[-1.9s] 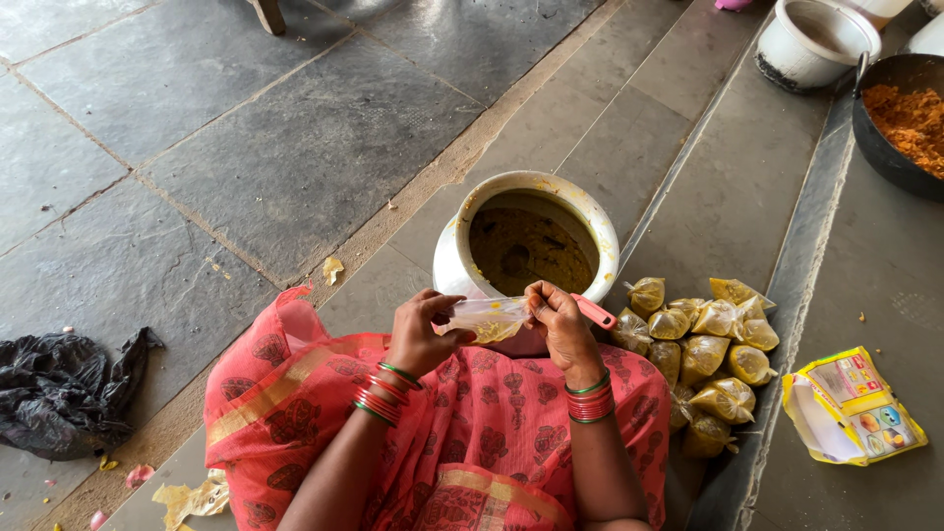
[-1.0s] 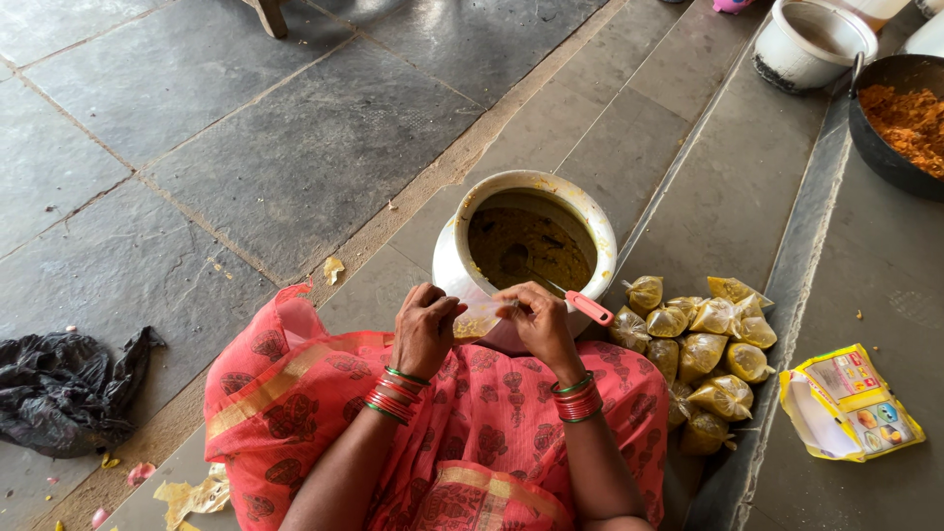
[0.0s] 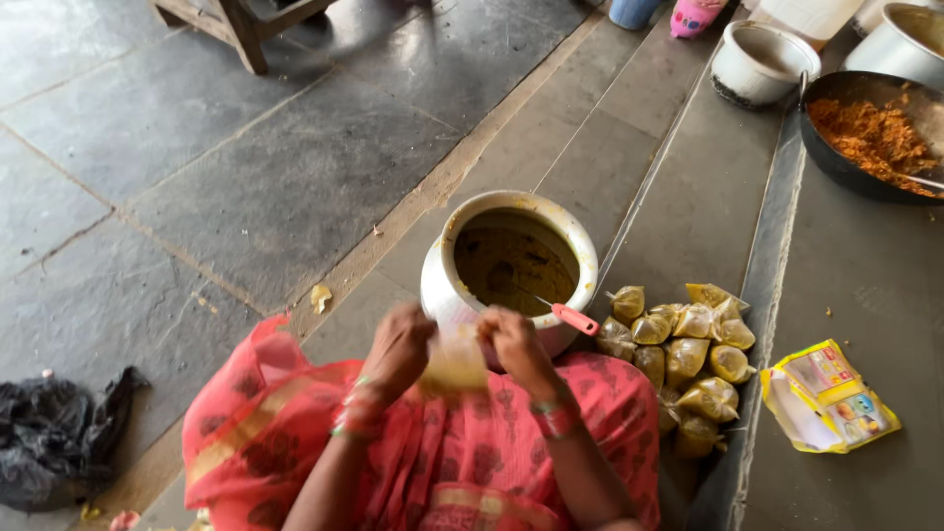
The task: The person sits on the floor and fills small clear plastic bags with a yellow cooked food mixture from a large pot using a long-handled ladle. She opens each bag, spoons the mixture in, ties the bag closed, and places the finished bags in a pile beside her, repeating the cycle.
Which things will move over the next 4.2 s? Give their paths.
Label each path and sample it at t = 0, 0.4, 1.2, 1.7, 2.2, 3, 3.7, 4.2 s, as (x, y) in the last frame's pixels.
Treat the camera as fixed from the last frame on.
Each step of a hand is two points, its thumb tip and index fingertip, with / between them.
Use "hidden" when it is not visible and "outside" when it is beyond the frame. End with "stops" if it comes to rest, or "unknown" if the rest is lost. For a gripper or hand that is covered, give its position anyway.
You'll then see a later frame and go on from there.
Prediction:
small clear plastic bag of yellow food: (454, 364) (462, 340) (461, 327) (469, 328) (473, 339) (483, 339) (448, 390) (466, 391)
left hand: (422, 332)/(436, 330) (426, 344)/(429, 340) (439, 354)/(439, 356) (446, 325)/(452, 346) (455, 328)/(459, 353) (469, 344)/(471, 357) (453, 353)/(450, 355) (470, 373)/(470, 365)
right hand: (486, 329)/(483, 333) (473, 317)/(470, 324) (492, 322)/(488, 327) (495, 320)/(492, 295) (486, 339)/(481, 320) (494, 334)/(485, 320) (463, 374)/(450, 377) (474, 342)/(475, 346)

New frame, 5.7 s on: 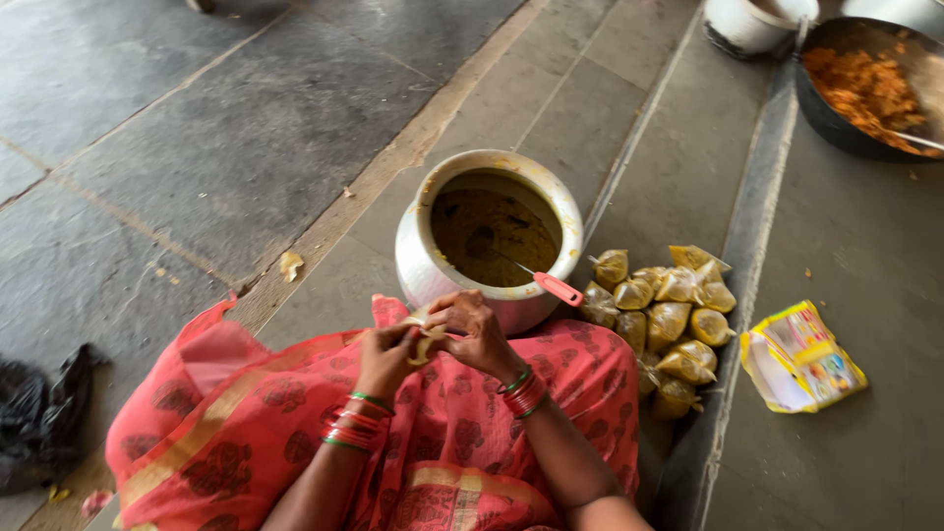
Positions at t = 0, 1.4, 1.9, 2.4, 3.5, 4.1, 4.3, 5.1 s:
small clear plastic bag of yellow food: (423, 339) (405, 398) (430, 378) (431, 380) (402, 369) (447, 372) (497, 379) (685, 346)
left hand: (415, 330)/(427, 331) (357, 368)/(361, 359) (388, 361)/(386, 354) (391, 368)/(392, 354) (352, 357)/(368, 344) (401, 338)/(410, 338) (433, 364)/(448, 350) (434, 410)/(438, 390)
right hand: (429, 339)/(429, 323) (393, 361)/(384, 345) (404, 349)/(403, 342) (400, 357)/(398, 350) (397, 371)/(400, 360) (435, 342)/(443, 329) (485, 340)/(493, 327) (695, 343)/(719, 352)

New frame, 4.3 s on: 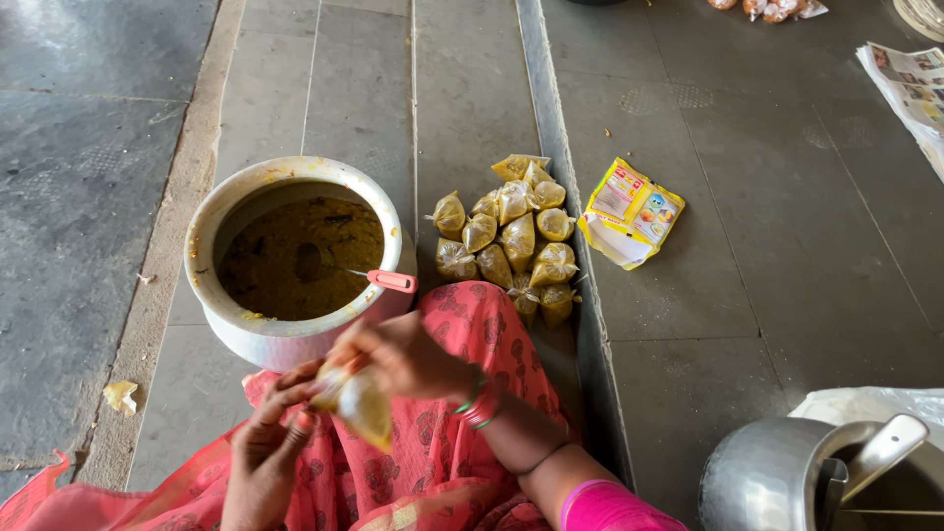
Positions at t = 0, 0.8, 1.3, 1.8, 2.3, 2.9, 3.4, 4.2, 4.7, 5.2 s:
small clear plastic bag of yellow food: (361, 406) (523, 257) stops
small clear plastic bag: hidden hidden hidden (548, 208) (334, 335) (330, 349) (286, 344) (285, 350) (328, 379) (316, 380)
left hand: (310, 415)/(319, 392) (347, 448)/(344, 424) (345, 453)/(340, 427) (338, 423)/(332, 393) (316, 379)/(285, 356) (292, 387)/(248, 354) (286, 383)/(274, 367) (254, 393)/(222, 396) (293, 402)/(293, 390) (307, 410)/(274, 393)
right hand: (342, 366)/(339, 352) (552, 235)/(574, 232) (590, 248)/(593, 251) (514, 238)/(514, 236) (317, 393)/(335, 380) (322, 371)/(348, 358) (313, 398)/(328, 371) (359, 342)/(366, 317) (369, 352)/(369, 337) (360, 368)/(370, 328)

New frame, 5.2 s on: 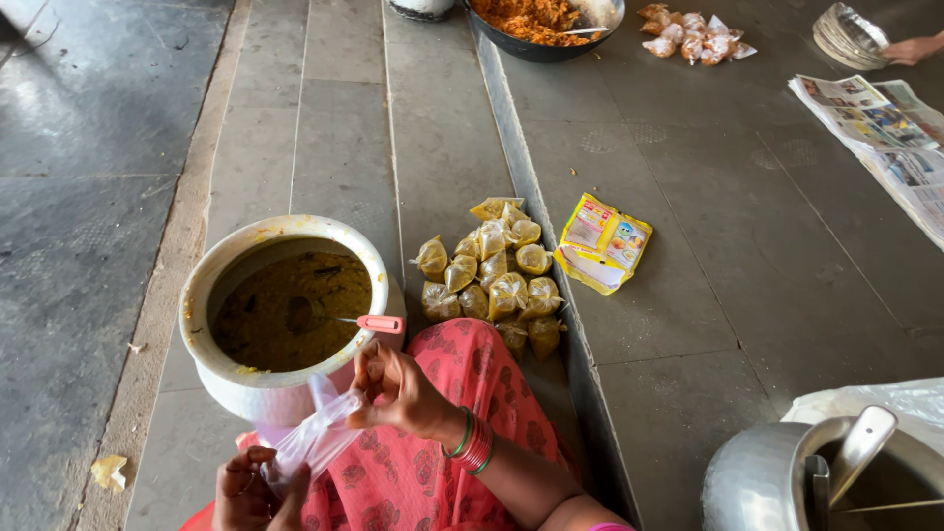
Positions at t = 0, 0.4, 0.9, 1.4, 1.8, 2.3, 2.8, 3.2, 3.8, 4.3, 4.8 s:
small clear plastic bag: (310, 435) (316, 435) (332, 420) (79, 394) (39, 384) (104, 338) (145, 336) (166, 327) (213, 296) (278, 292) (286, 287)
long metal ladle with pink handle: (350, 320) (350, 320) (350, 320) (350, 320) (357, 319) (372, 299) (357, 332) (373, 339) (423, 290) (419, 253) (388, 266)
left hand: (302, 469)/(268, 453) (282, 479)/(293, 455) (292, 487)/(293, 433) (41, 429)/outside (10, 391)/outside (58, 339)/(60, 348) (98, 331)/(104, 342) (119, 316)/(126, 329) (224, 285)/(176, 284) (281, 315)/(245, 282) (309, 296)/(249, 268)
right hand: (353, 417)/(361, 376) (368, 396)/(366, 382) (385, 391)/(379, 361) (416, 317)/(417, 303) (387, 303)/(394, 279) (395, 294)/(397, 293) (380, 325)/(383, 322) (428, 321)/(440, 332) (501, 296)/(496, 303) (501, 263)/(492, 261) (471, 275)/(461, 259)

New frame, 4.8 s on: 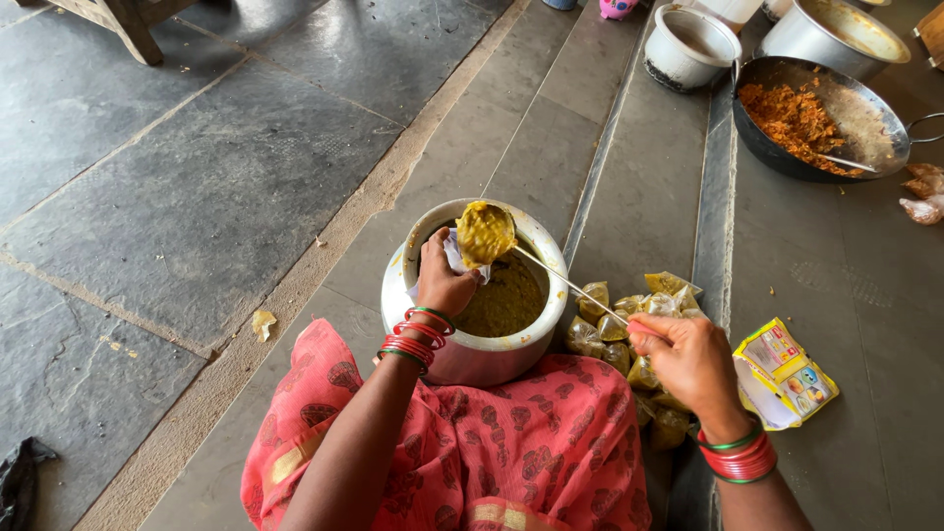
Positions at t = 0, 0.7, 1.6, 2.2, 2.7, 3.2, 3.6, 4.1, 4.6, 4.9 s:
small clear plastic bag: (465, 257) (459, 246) (453, 248) (475, 280) (481, 315) (467, 321) (465, 318) (467, 314) (447, 324) (448, 352)
long metal ladle with pink handle: (572, 286) (554, 289) (568, 287) (560, 339) stops
left hand: (478, 273)/(446, 228) (472, 264)/(433, 220) (462, 265)/(427, 224) (474, 303)/(459, 249) (468, 334)/(475, 282) (427, 305)/(445, 287) (427, 301)/(437, 290) (445, 301)/(448, 297) (426, 310)/(430, 306) (406, 368)/(416, 371)
right hand: (638, 332)/(634, 314) (631, 356)/(615, 324) (612, 339)/(614, 322) (520, 273)/(509, 270) (517, 301)/(515, 298) (509, 309)/(510, 302) (512, 297)/(510, 291) (503, 284)/(501, 286) (476, 307)/(470, 301) (488, 360)/(484, 362)

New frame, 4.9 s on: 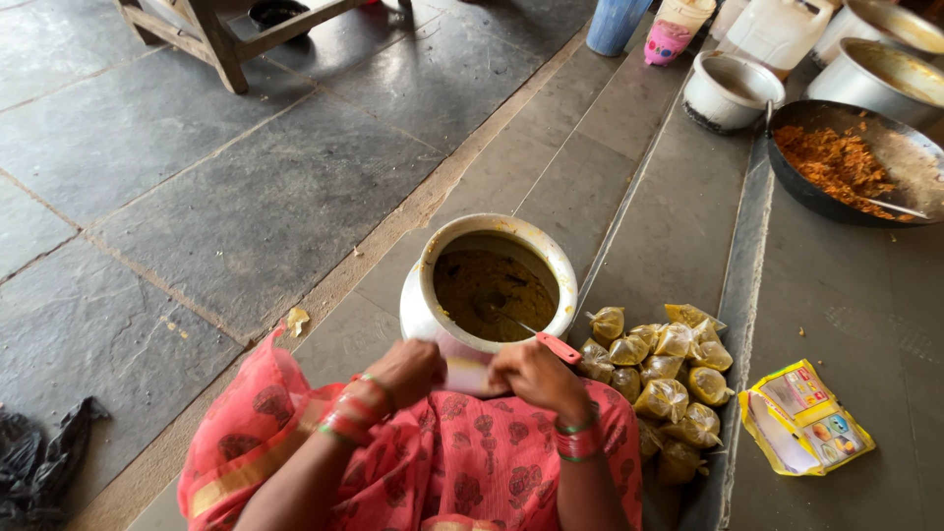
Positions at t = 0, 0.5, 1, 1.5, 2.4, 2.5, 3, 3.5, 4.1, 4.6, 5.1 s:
small clear plastic bag: (465, 366) (474, 373) (446, 291) (446, 332) (463, 339) (461, 342) (458, 361) (442, 361) (454, 394) (466, 386) (466, 384)
left hand: (424, 377)/(433, 382) (422, 343)/(436, 344) (411, 296)/(412, 298) (420, 335)/(422, 336) (438, 326)/(455, 333) (439, 328)/(457, 330) (439, 367)/(446, 368) (433, 335)/(436, 351) (463, 370)/(454, 374) (462, 364)/(464, 359) (462, 388)/(462, 353)
right hand: (502, 377)/(498, 379) (494, 336)/(491, 342) (478, 328)/(467, 332) (483, 328)/(477, 326) (474, 331)/(471, 317) (471, 329)/(469, 319) (480, 333)/(476, 329) (464, 371)/(450, 370) (472, 345)/(469, 348) (470, 349)/(469, 343) (477, 350)/(472, 352)

